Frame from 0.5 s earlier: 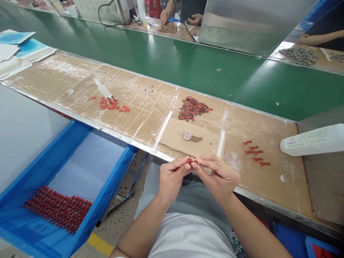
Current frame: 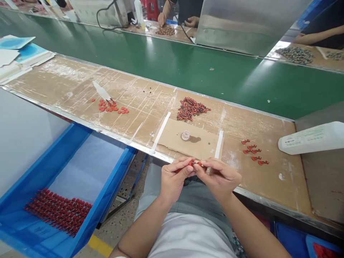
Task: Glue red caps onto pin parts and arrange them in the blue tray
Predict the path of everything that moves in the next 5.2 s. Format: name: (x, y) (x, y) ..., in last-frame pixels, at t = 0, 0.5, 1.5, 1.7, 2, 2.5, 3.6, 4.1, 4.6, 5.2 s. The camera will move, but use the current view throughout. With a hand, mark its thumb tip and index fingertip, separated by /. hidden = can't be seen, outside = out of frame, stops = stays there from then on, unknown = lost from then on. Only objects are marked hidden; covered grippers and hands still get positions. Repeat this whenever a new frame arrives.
red round cap: (191, 163) (191, 163) (196, 163) (196, 163) (198, 163) (203, 166) (271, 168) (268, 166) stops
red and black pin part: (198, 163) (198, 163) (203, 163) (203, 162) (204, 162) (210, 164) (277, 172) (273, 167) stops
red round cap: hidden hidden hidden hidden hidden hidden (194, 170) (201, 171) stops
left hand: (193, 168)/(190, 160) (193, 167)/(190, 164) (198, 168)/(196, 165) (197, 168)/(195, 165) (199, 169)/(197, 165) (204, 172)/(203, 169) (189, 159)/(200, 158) (194, 156)/(210, 154) (193, 158)/(211, 157) (194, 160)/(205, 162)
right hand: (196, 167)/(201, 164) (196, 166)/(201, 162) (200, 164)/(207, 161) (199, 164)/(206, 160) (201, 164)/(208, 160) (206, 167)/(212, 161) (271, 169)/(280, 166) (224, 186)/(226, 177) (204, 181)/(201, 174) (199, 182)/(193, 177)

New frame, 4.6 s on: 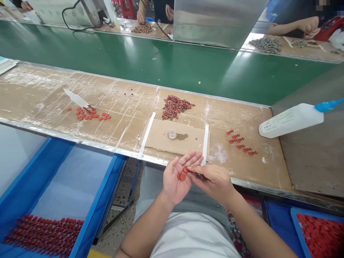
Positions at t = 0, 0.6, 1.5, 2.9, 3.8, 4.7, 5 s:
red round cap: (185, 170) (187, 168) (189, 165) (163, 161) stops
left hand: (179, 156)/(196, 152) (181, 158)/(192, 158) (189, 167)/(190, 159) (162, 163)/(163, 158) stops
right hand: (193, 177)/(189, 171) (187, 179)/(181, 175) (192, 167)/(191, 164) (184, 121)/(182, 122) (182, 127)/(179, 126) stops

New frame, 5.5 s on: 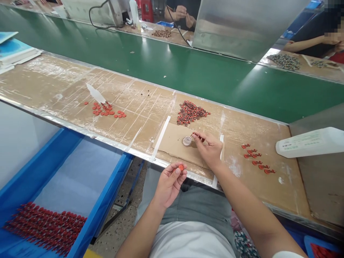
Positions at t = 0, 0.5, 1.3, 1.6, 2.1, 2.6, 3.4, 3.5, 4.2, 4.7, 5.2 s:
red round cap: (181, 167) (180, 167) (180, 161) (185, 162) (191, 166) (191, 167) (196, 170) (197, 170) (197, 166) (200, 169) (207, 168)
red and black pin part: (195, 135) (191, 137) (193, 136) (196, 156) (197, 165) (197, 166) (202, 171) (204, 171) (204, 166) (208, 170) (215, 167)
left hand: (180, 169)/(180, 165) (179, 169)/(179, 164) (179, 163)/(180, 159) (184, 163)/(186, 160) (189, 167)/(190, 162) (189, 168)/(188, 164) (195, 172)/(195, 166) (196, 172)/(196, 166) (196, 168)/(194, 165) (201, 173)/(197, 169) (206, 174)/(203, 168)
right hand: (195, 137)/(194, 133) (193, 139)/(191, 136) (195, 138)/(196, 133) (198, 161)/(201, 154) (199, 171)/(203, 165) (198, 172)/(202, 167) (200, 174)/(205, 171) (201, 173)/(206, 171) (201, 171)/(206, 165) (203, 171)/(208, 167) (211, 170)/(216, 163)

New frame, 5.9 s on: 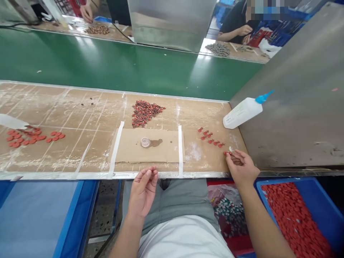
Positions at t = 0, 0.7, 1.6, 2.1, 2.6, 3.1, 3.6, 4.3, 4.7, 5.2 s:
red round cap: (198, 156) (224, 150) stops
red and black pin part: (203, 154) (227, 149) stops
red round cap: hidden (153, 174) (165, 174) (162, 174) (147, 171) (138, 172) stops
red and black pin part: hidden hidden hidden hidden hidden (165, 108) (169, 110) (161, 125) (162, 125) (157, 127)
red round cap: hidden (152, 179) (159, 184) hidden hidden hidden hidden hidden hidden hidden
left hand: (150, 172)/(150, 169) (143, 166)/(157, 160) (159, 173)/(168, 164) (159, 176)/(161, 168) (144, 172)/(146, 167) (135, 175)/(137, 168) stops

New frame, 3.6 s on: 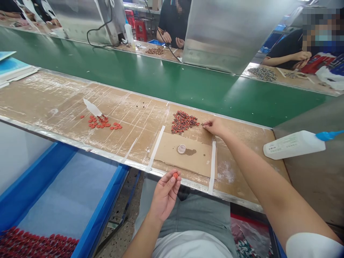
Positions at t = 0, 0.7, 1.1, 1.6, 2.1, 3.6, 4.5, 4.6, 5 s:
red round cap: (175, 175) (176, 175) (177, 174) (176, 175) (175, 175) (183, 170) (184, 171) stops
red and black pin part: (205, 124) (199, 137) (199, 137) (196, 138) (187, 145) (190, 167) (189, 171) stops
left hand: (174, 178)/(174, 171) (175, 177)/(175, 171) (175, 178)/(175, 171) (174, 178)/(174, 172) (174, 178)/(173, 172) (181, 170)/(183, 166) (182, 172)/(183, 168) stops
right hand: (204, 127)/(204, 127) (197, 139)/(195, 141) (195, 140)/(194, 139) (195, 140)/(194, 138) (188, 146)/(186, 143) (193, 171)/(195, 165) (192, 176)/(192, 171) (192, 176)/(193, 171) (190, 177)/(189, 172)

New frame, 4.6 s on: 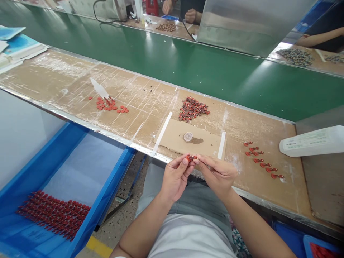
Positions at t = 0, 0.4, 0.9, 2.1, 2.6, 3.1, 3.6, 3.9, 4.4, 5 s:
red round cap: (189, 158) (188, 159) (192, 161) (196, 161) (198, 161) (199, 161) (201, 164) (203, 167) (202, 164) (203, 169)
red and black pin part: (194, 158) (193, 158) (198, 162) (203, 163) (204, 161) (205, 162) (208, 165) (210, 166) (209, 164) (211, 167)
red round cap: hidden hidden hidden (182, 169) (184, 169) (185, 169) (187, 171) stops
left hand: (187, 159)/(187, 155) (187, 160)/(187, 156) (191, 163)/(191, 158) (196, 166)/(193, 162) (198, 166)/(196, 162) (199, 168)/(196, 162) (203, 171)/(200, 166) stops
right hand: (197, 164)/(199, 157) (195, 164)/(195, 158) (198, 166)/(200, 162) (200, 165)/(204, 162) (201, 166)/(207, 160) (202, 166)/(208, 161) (205, 168)/(210, 164) (206, 170)/(213, 166) (207, 170)/(213, 164) (209, 172)/(216, 163)

